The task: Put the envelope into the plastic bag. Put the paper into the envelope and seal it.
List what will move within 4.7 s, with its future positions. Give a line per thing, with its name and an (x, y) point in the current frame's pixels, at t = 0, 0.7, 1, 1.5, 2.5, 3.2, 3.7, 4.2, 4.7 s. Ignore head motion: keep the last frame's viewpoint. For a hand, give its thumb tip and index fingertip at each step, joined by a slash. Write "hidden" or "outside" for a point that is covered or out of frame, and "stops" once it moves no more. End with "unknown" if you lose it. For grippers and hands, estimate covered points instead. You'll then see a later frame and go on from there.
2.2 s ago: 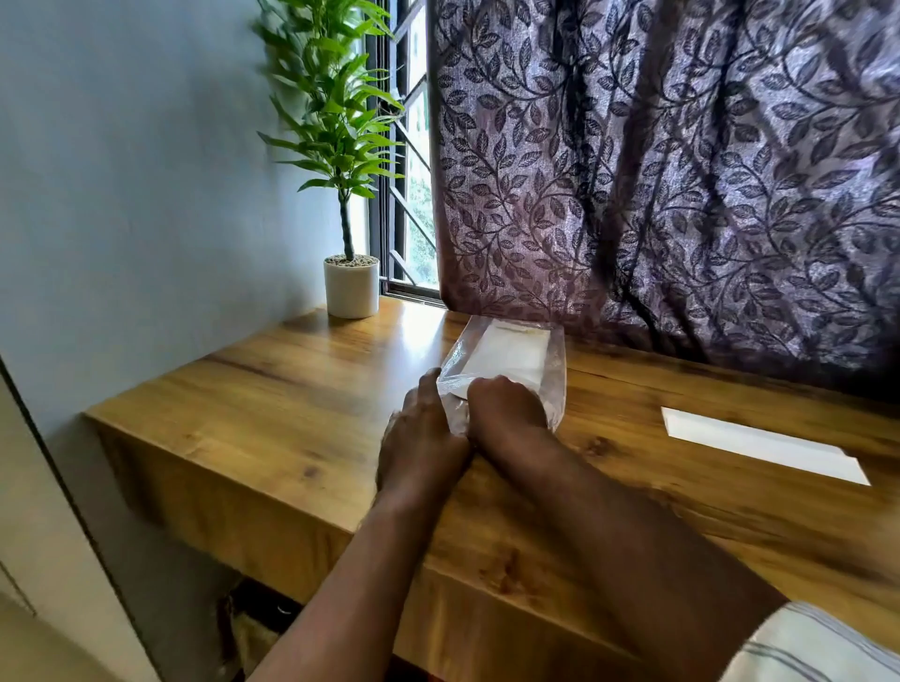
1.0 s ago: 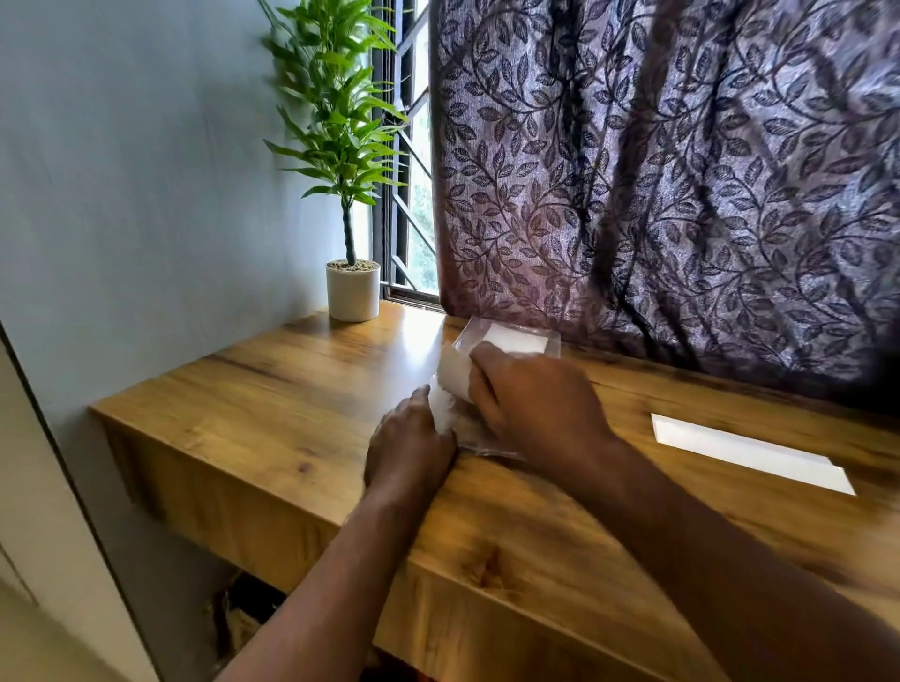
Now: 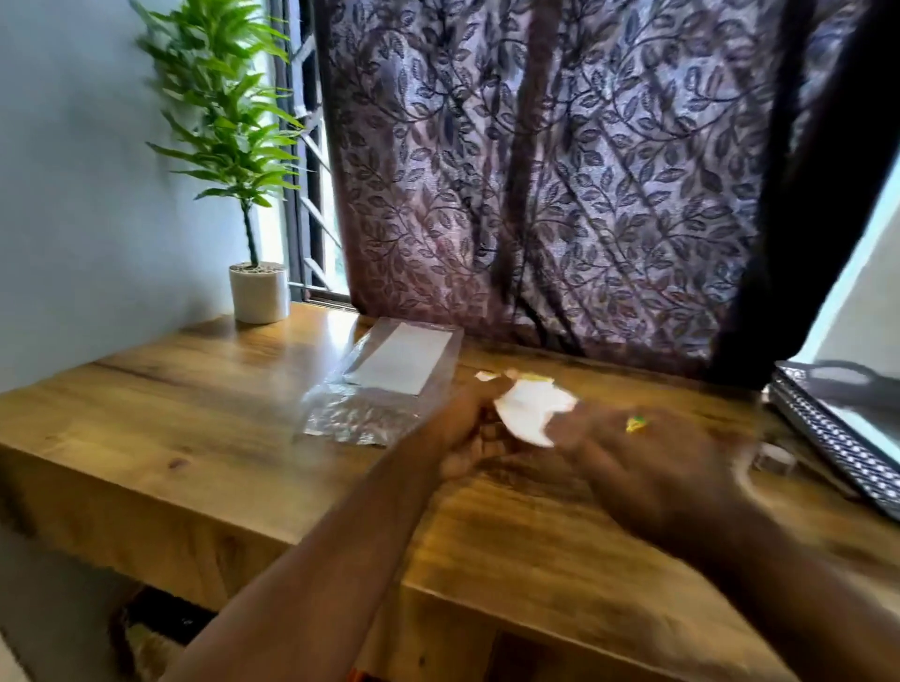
long white envelope: (534, 408) (542, 475) (572, 451) (556, 457) (558, 500) (546, 491) (553, 489) (549, 474) (566, 447)
left hand: (514, 379)/(531, 398) (570, 438)/(564, 422) (563, 408)/(555, 419) (566, 395)/(555, 416) (613, 423)/(616, 430) (594, 409)/(607, 414) (610, 415)/(619, 414) (593, 404)/(587, 418) (604, 392)/(598, 399)
right hand: (575, 441)/(550, 419) (628, 399)/(630, 392) (669, 402)/(670, 400) (653, 407)/(653, 401) (629, 419)/(630, 423) (610, 444)/(617, 402) (614, 441)/(620, 446) (625, 430)/(617, 432) (638, 408)/(609, 420)

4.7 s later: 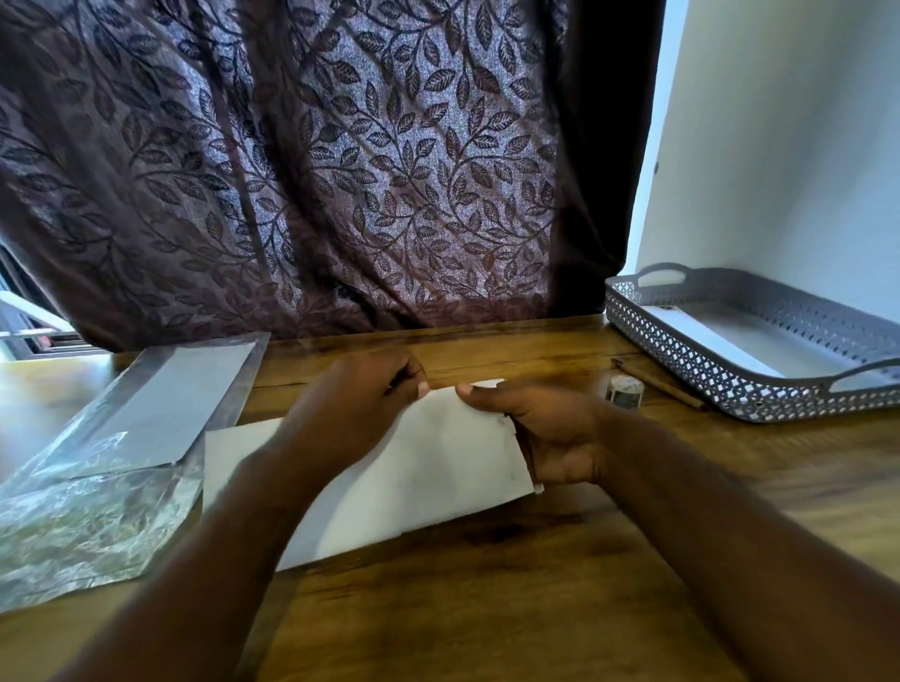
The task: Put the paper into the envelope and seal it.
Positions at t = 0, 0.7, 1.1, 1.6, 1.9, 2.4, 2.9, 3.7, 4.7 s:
long white envelope: (387, 475) (388, 391) (367, 380) (354, 385) (355, 376) (346, 368) (350, 368) (389, 377) (399, 381)
folded white paper: (378, 404) (378, 404) (378, 404) (441, 410) (463, 398) (557, 258) (517, 310) hidden hidden
left hand: (424, 380)/(418, 392) (461, 463)/(461, 326) (397, 430)/(393, 302) (398, 433)/(373, 298) (409, 425)/(369, 297) (407, 415)/(347, 286) (409, 418)/(352, 291) (438, 421)/(399, 298) (463, 424)/(408, 301)
right hand: (461, 394)/(434, 418) (509, 324)/(453, 343) (536, 315)/(508, 323) (478, 413)/(495, 377) (502, 403)/(505, 369) (608, 288)/(621, 280) (597, 284)/(592, 283) (523, 307)/(499, 322) (493, 326)/(509, 312)

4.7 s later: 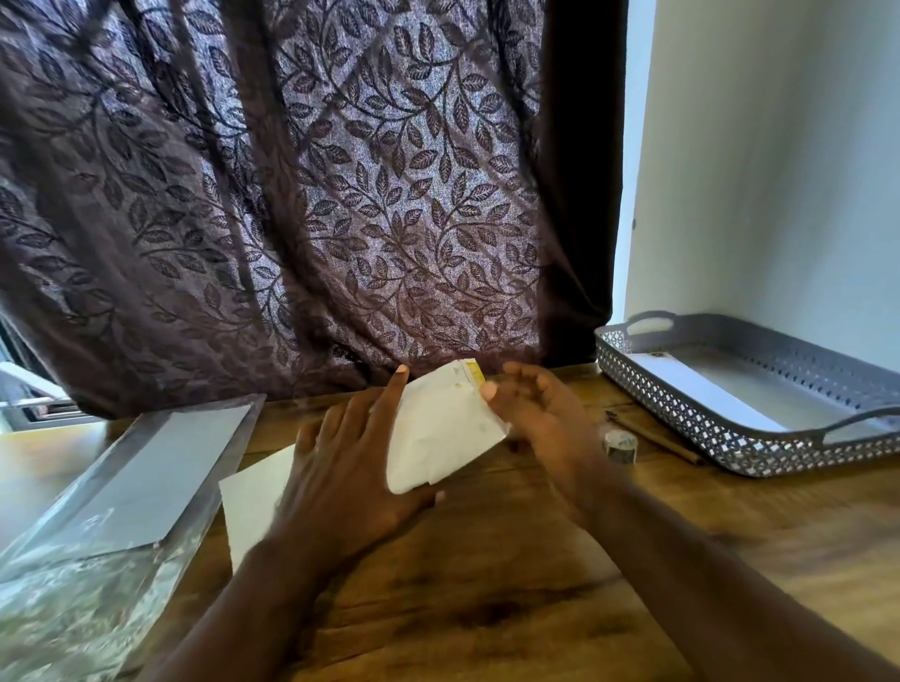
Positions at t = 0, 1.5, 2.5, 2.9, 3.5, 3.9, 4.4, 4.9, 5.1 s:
long white envelope: (388, 450) (417, 622) (420, 604) (376, 494) (464, 537) (449, 572) (451, 584) stops
small roll of stamps: (619, 447) (619, 447) (619, 447) (619, 447) (619, 447) (619, 447) (616, 449) (614, 451) (564, 461)
left hand: (453, 493)/(396, 368) (425, 466)/(428, 470) (414, 445)/(423, 461) (410, 422)/(432, 442) (391, 417)/(431, 446) (403, 466)/(363, 421) (422, 470)/(418, 436) (428, 452)/(435, 439) (443, 449)/(450, 438)
right hand: (480, 390)/(496, 372) (452, 475)/(448, 454) (476, 465)/(468, 466) (498, 377)/(466, 393) (487, 412)/(488, 429) (472, 457)/(479, 458) (570, 433)/(568, 409) (611, 460)/(605, 429) (557, 477)/(568, 445)

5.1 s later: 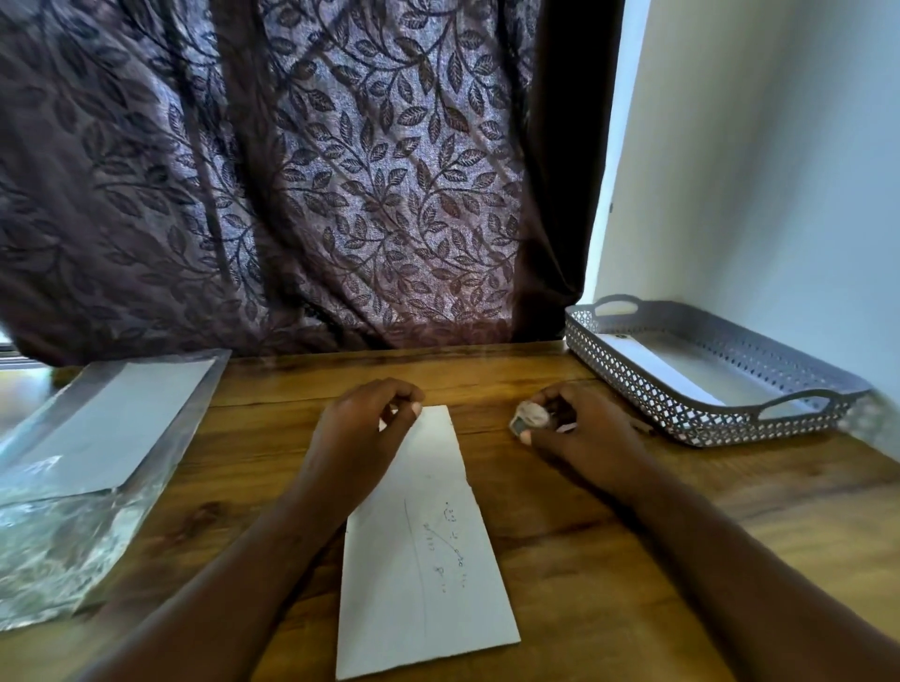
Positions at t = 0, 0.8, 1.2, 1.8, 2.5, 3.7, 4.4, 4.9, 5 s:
long white envelope: (422, 532) (422, 532) (422, 532) (422, 532) (422, 532) (422, 532) (437, 571) stops
small roll of stamps: (530, 419) (466, 425) (462, 430) (503, 407) hidden (577, 408) stops
small postage stamp: hidden hidden (444, 421) (437, 420) (440, 402) (487, 409) (460, 426) (434, 438) (432, 437)
left hand: (414, 407)/(421, 397) (443, 425)/(446, 409) (437, 422)/(438, 414) (425, 416)/(427, 412) (421, 409)/(430, 407) (422, 429)/(410, 397) (454, 487)/(421, 434) (448, 474)/(420, 435) (448, 475)/(420, 434)
right hand: (520, 438)/(532, 409) (451, 450)/(459, 411) (459, 455)/(456, 413) (489, 422)/(503, 401) (540, 392)/(549, 384) (491, 403)/(493, 414) (453, 421)/(486, 437) (435, 435)/(469, 431) (434, 438)/(468, 438)

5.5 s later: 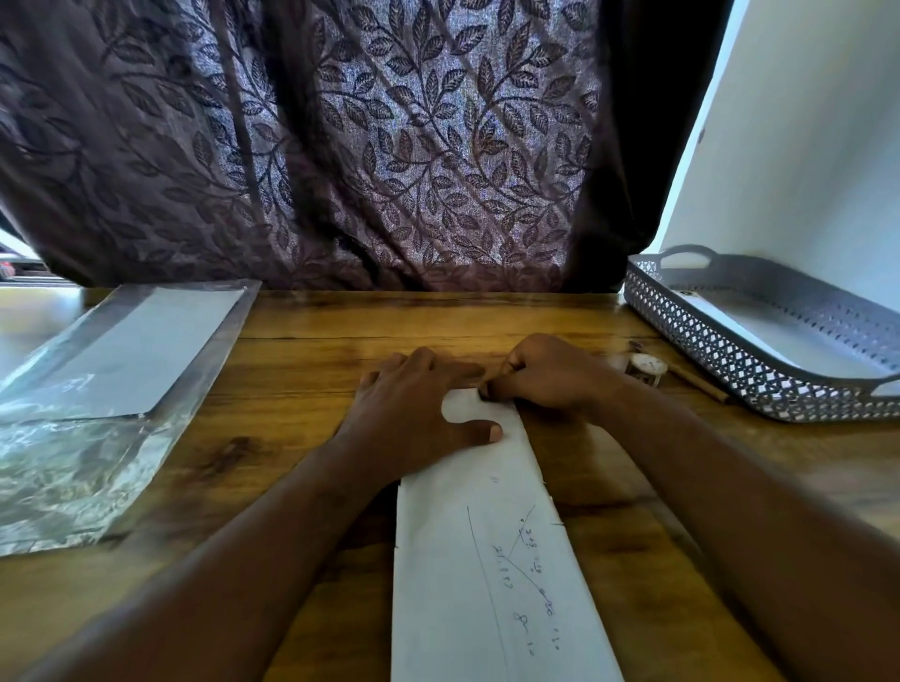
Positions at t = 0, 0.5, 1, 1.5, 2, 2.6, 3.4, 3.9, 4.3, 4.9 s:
long white envelope: (485, 532) (483, 533) (480, 534) (479, 532) (486, 531) (483, 511) (519, 445) (483, 388) (480, 365) (660, 330)
small postage stamp: (480, 388) (480, 393) (487, 396) (488, 395) (489, 393) (473, 382) (504, 308) (445, 271) (435, 263) (613, 238)
left hand: (501, 428)/(480, 367) (490, 421)/(471, 392) (489, 420)/(481, 393) (489, 417)/(486, 388) (493, 417)/(485, 376) (478, 408)/(455, 360) (432, 340)/(449, 343) (432, 354)/(443, 346) (448, 365)/(453, 347) (603, 398)/(596, 386)
right hand: (474, 389)/(507, 391) (476, 389)/(509, 383) (499, 386)/(517, 372) (503, 395)/(511, 376) (492, 379)/(516, 371) (476, 403)/(493, 366) (520, 352)/(519, 358) (521, 357)/(517, 374) (549, 389)/(552, 390) (771, 378)/(756, 371)

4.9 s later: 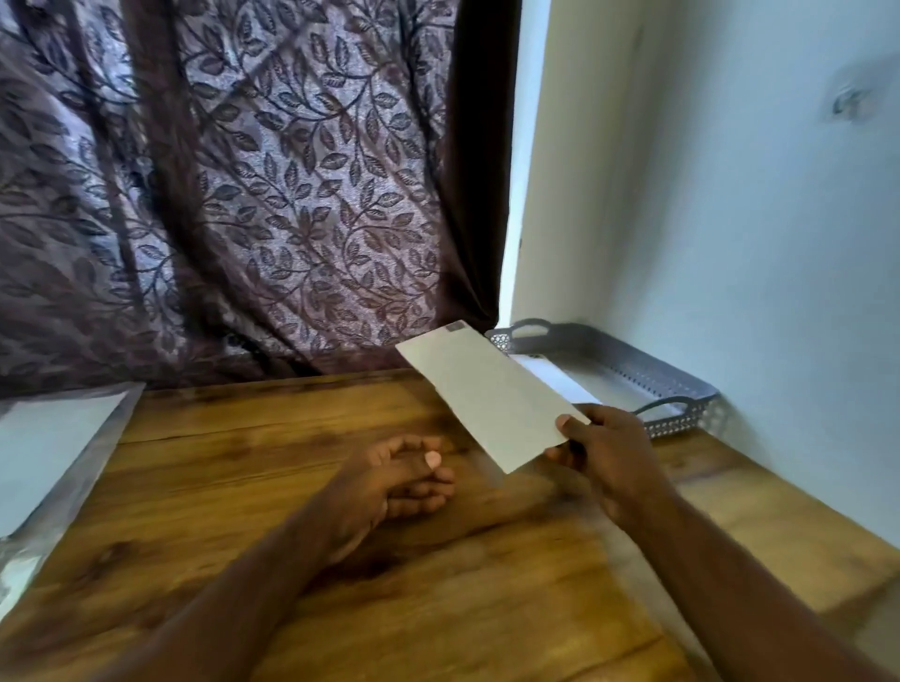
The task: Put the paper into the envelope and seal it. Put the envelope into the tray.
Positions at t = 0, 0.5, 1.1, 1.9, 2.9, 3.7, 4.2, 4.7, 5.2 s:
long white envelope: (489, 394) (601, 362) (574, 382) (567, 383) stops
small roll of stamps: (494, 424) (494, 424) (494, 424) (494, 424) (465, 432) (484, 437) (530, 464) (560, 483) (579, 476)
small postage stamp: (454, 326) hidden hidden (544, 353) stops
brown pen: (522, 423) (522, 423) (522, 423) (522, 423) (510, 412) (607, 464) (661, 452) (658, 445) (674, 443)
left hand: (436, 453)/(442, 444) (481, 443)/(486, 440) (471, 449)/(479, 443) (478, 449)/(468, 420) (482, 435)/(467, 408) (500, 448)/(488, 423) (538, 486)/(544, 442) (568, 506)/(575, 460) (578, 504)/(588, 452)
right hand: (561, 421)/(553, 417) (660, 379)/(649, 372) (616, 391)/(622, 384) (538, 411)/(536, 407) (514, 427)/(513, 414) (601, 475)/(599, 459) (663, 451)/(649, 442) (658, 451)/(662, 449) (591, 509)/(584, 452)

